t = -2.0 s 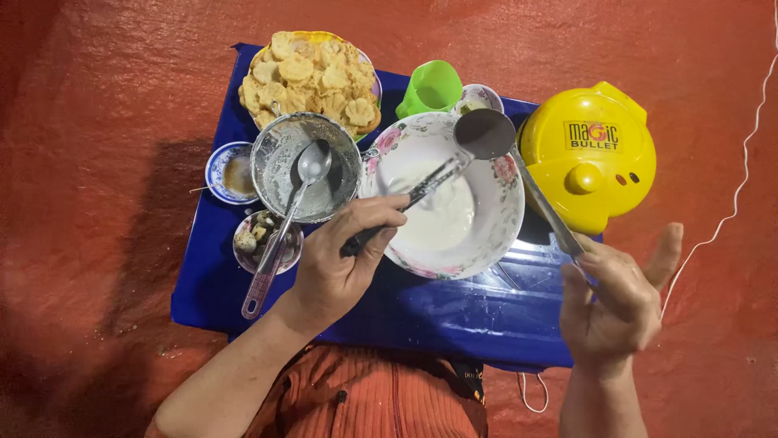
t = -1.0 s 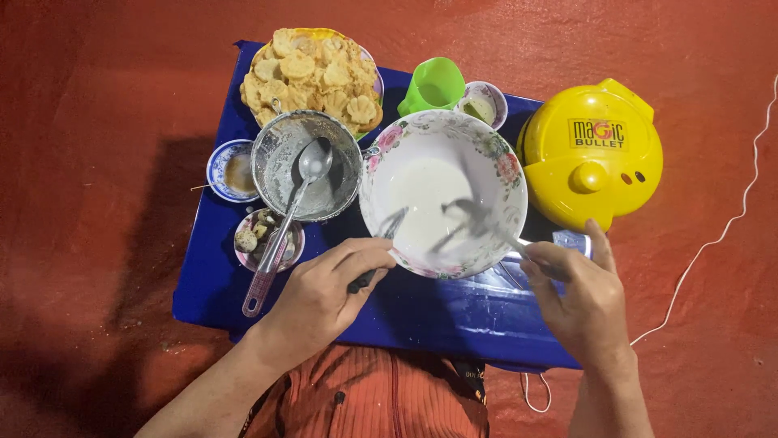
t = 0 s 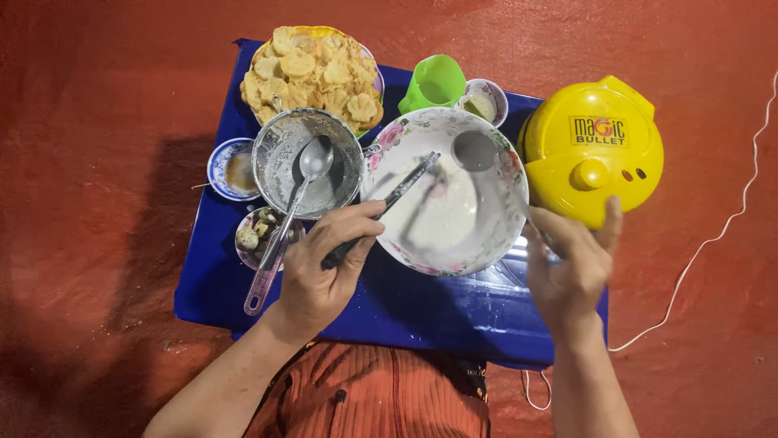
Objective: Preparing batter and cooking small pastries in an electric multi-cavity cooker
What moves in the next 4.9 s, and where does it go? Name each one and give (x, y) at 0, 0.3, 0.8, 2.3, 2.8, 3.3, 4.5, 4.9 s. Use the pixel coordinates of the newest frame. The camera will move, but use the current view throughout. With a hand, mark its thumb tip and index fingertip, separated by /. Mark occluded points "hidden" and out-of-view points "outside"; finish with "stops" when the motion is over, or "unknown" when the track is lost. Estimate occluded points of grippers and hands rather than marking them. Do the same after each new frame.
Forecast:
metal ladle: (515, 201) (454, 197) (503, 194) (485, 205) (510, 221) (496, 203) (511, 235) (498, 254)
pair of black chopsticks: (385, 206) (367, 201) (371, 212) (366, 200) (382, 226) (357, 220) (365, 235) (368, 239)
left hand: (372, 235)/(382, 233) (350, 236)/(360, 233) (373, 238)/(381, 234) (353, 234)/(365, 234) (391, 249)/(398, 246) (336, 250)/(348, 246) (354, 265)/(359, 252) (353, 277)/(358, 262)
right hand: (533, 223)/(533, 214) (469, 219)/(467, 211) (513, 221)/(510, 213) (493, 227)/(492, 219) (525, 241)/(524, 232) (543, 220)/(555, 209) (537, 266)/(548, 260) (524, 283)/(542, 277)

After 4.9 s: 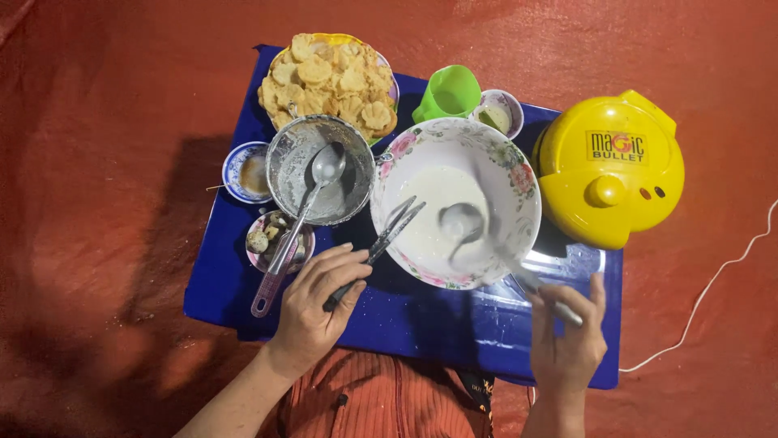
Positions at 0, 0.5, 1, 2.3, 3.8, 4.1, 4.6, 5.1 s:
metal ladle: (511, 266) (507, 246) (515, 253) (523, 250) stops
pair of black chopsticks: (379, 246) (393, 257) (404, 244) (408, 238) stops
metal spoon: (308, 204) (308, 204) (308, 204) (304, 215) (271, 215) (262, 209) (216, 199) (282, 204)
mesh strainer with pink handle: (316, 180) (316, 180) (316, 180) (316, 180) (314, 181) (313, 189) (348, 191) (470, 177)
left hand: (363, 285)/(368, 270) (382, 290)/(390, 278) (390, 280)/(396, 263) (282, 275)/(272, 277) (224, 284)/(230, 277) (224, 283)/(232, 276) (182, 293)/(190, 283) (238, 275)/(245, 264)
right hand: (536, 297)/(555, 293) (535, 289)/(549, 286) (551, 295)/(570, 270) (499, 330)/(513, 318) (271, 303)/(264, 284) (278, 315)/(291, 308) (337, 352)/(348, 337) (486, 297)/(491, 264)

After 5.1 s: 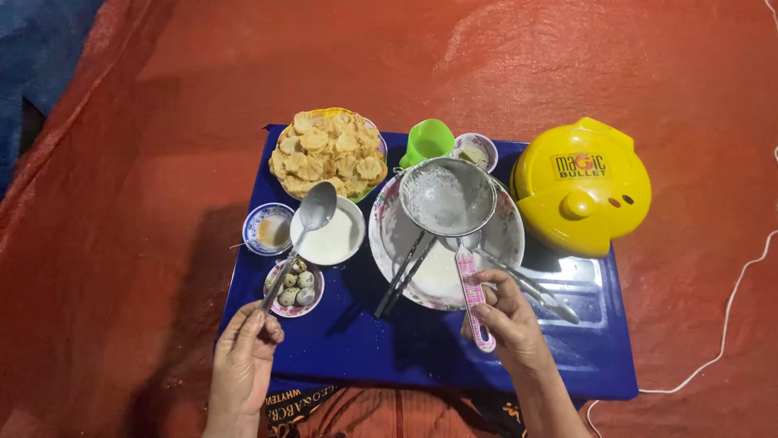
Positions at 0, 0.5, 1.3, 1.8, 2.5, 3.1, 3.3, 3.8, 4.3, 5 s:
metal spoon: (294, 251) (289, 250) (271, 244) (275, 238) (264, 237) (272, 245) (272, 248) (295, 229) (379, 214) (289, 236)
mesh strainer with pink handle: (450, 207) (452, 210) (459, 214) (461, 216) (458, 216) (444, 218) (443, 221) (442, 227) (450, 229) (463, 228)
left hand: (260, 316)/(265, 306) (250, 298)/(257, 294) (230, 244)/(234, 255) (250, 240)/(241, 243) (235, 238)/(247, 236) (243, 248)/(257, 244) (241, 252)/(251, 246) (253, 232)/(264, 229) (355, 219)/(364, 212) (258, 246)/(269, 239)
right hand: (477, 308)/(479, 279) (479, 314)/(485, 285) (497, 311)/(504, 295) (497, 308)/(506, 276) (496, 303)/(504, 268) (484, 303)/(492, 268) (485, 306)/(493, 272) (486, 311)/(492, 277) (497, 319)/(503, 282) (506, 321)/(515, 284)

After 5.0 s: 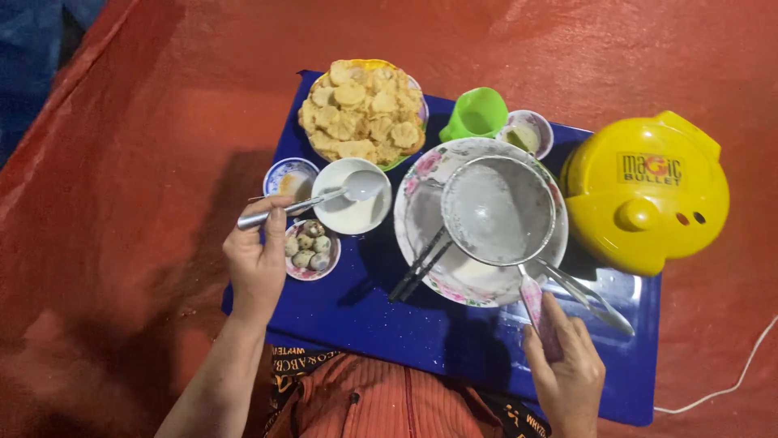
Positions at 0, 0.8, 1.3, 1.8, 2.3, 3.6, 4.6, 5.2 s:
metal spoon: (310, 203) (296, 204) (274, 224) (343, 197) (452, 228) (286, 208) (438, 220) (291, 203)
left hand: (275, 210)/(289, 203) (258, 204)/(268, 199) (231, 226)/(241, 221) (297, 191)/(309, 184) (429, 275)/(438, 258) (250, 210)/(261, 204) (413, 233)/(416, 219) (252, 208)/(262, 204)

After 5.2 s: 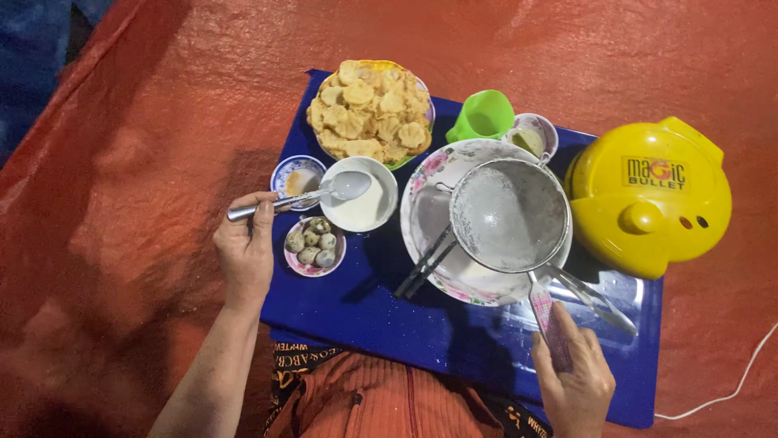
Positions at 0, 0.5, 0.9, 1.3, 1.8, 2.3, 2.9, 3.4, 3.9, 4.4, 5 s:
metal spoon: (300, 198) (304, 200) (306, 194) (404, 191) (424, 217) (300, 204) (301, 204) (368, 186) (479, 240) (458, 229) (466, 251)
mesh strainer with pink handle: (512, 226) (498, 223) (495, 225) (500, 230) (506, 230) (507, 224) (501, 225) (494, 232) (524, 224) (531, 229) (503, 214)
left hand: (263, 202)/(273, 198) (269, 202)/(277, 198) (264, 195)/(273, 190) (371, 191)/(377, 184) (384, 243)/(391, 235) (269, 207)/(277, 204) (262, 205)/(269, 200) (325, 183)/(335, 179) (459, 256)/(465, 247) (436, 246)/(440, 232) (450, 296)/(465, 274)
right hand: (538, 335)/(560, 306) (527, 328)/(546, 299) (525, 329)/(543, 297) (529, 335)/(546, 303) (535, 336)/(556, 306) (533, 331)/(555, 303) (529, 332)/(549, 302) (525, 337)/(542, 305) (552, 337)/(573, 308) (556, 344)/(577, 314) (521, 333)/(540, 298)

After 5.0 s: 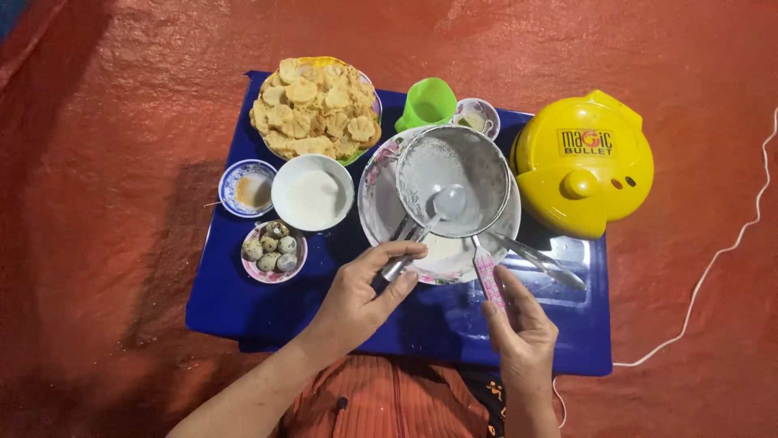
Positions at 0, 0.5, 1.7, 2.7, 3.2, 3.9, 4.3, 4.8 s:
metal ladle: (511, 245) (511, 245) (511, 245) (511, 245) (505, 242) (502, 243) (492, 212) (482, 221)
pair of black chopsticks: (405, 231) (405, 231) (405, 231) (405, 231) (405, 231) (397, 232) (367, 243) (345, 240)
metal spoon: (424, 231) (456, 218) (423, 229) (280, 222) stops
mesh strainer with pink handle: (456, 192) (476, 190) (444, 200) (296, 197) stops
left hand: (413, 275)/(425, 252) (388, 257)/(418, 240) (442, 282)/(440, 268) (300, 263)/(297, 256) (282, 279)/(277, 243) (382, 288)/(373, 246) (357, 271)/(358, 256) (348, 250)/(341, 243)
right hand: (486, 303)/(500, 268) (502, 306)/(511, 274) (414, 357)/(417, 334) (530, 298)/(547, 268) (534, 287)/(555, 256) (547, 278)/(554, 253) (523, 245)/(518, 227) (541, 235)/(526, 221)

